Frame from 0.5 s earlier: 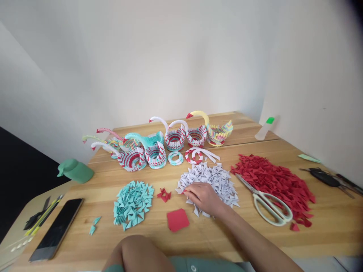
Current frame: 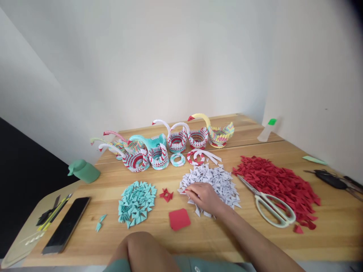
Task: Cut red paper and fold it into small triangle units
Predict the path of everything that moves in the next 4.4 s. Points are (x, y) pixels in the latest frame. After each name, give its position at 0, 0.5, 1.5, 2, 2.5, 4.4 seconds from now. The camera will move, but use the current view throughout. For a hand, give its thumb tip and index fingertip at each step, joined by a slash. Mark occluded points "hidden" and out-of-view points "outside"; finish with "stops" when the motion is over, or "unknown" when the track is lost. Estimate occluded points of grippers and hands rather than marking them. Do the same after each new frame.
small folded red paper piece: (186, 191) (184, 194) (183, 198) (182, 198) (182, 197) (181, 202)
right hand: (188, 191)/(188, 195) (188, 193)/(187, 197) (185, 197)/(186, 200) (185, 198)/(185, 200) (185, 197)/(185, 200) (184, 201)/(187, 205)

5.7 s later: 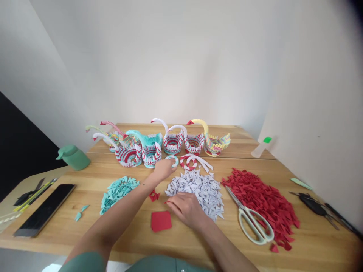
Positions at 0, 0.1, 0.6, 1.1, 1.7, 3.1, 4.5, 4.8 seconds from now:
small folded red paper piece: (166, 202) (171, 201) (178, 190) (175, 189) stops
left hand: (177, 168)/(175, 164) (179, 169)/(177, 165) (176, 193)/(175, 199) (174, 191)/(172, 197) (173, 192)/(174, 194) (173, 189)/(172, 182) stops
right hand: (170, 204)/(170, 207) (173, 200)/(173, 204) (178, 190)/(179, 198) (178, 189)/(179, 196) (176, 190)/(176, 195) (178, 190)/(174, 189) (176, 192)/(174, 188) (176, 192)/(174, 189)

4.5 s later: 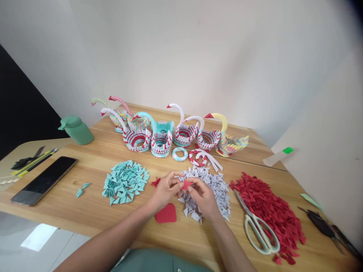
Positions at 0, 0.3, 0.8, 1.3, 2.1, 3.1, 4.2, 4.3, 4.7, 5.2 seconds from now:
left hand: (186, 183)/(183, 178) (186, 183)/(183, 177) (185, 186)/(186, 182) (182, 188)/(188, 182) (182, 187)/(185, 178) (184, 188)/(187, 181) (187, 185)/(186, 185) (187, 184)/(185, 185) (186, 185)/(187, 187) (185, 182)/(184, 181)

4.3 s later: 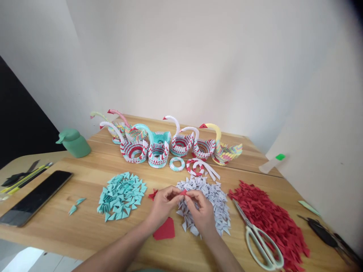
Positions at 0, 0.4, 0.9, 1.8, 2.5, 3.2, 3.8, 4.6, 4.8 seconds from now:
right hand: (187, 197)/(185, 196) (187, 196)/(185, 187) (186, 196)/(185, 188) (187, 197)/(185, 190) (186, 198)/(184, 191) (187, 193)/(185, 194) stops

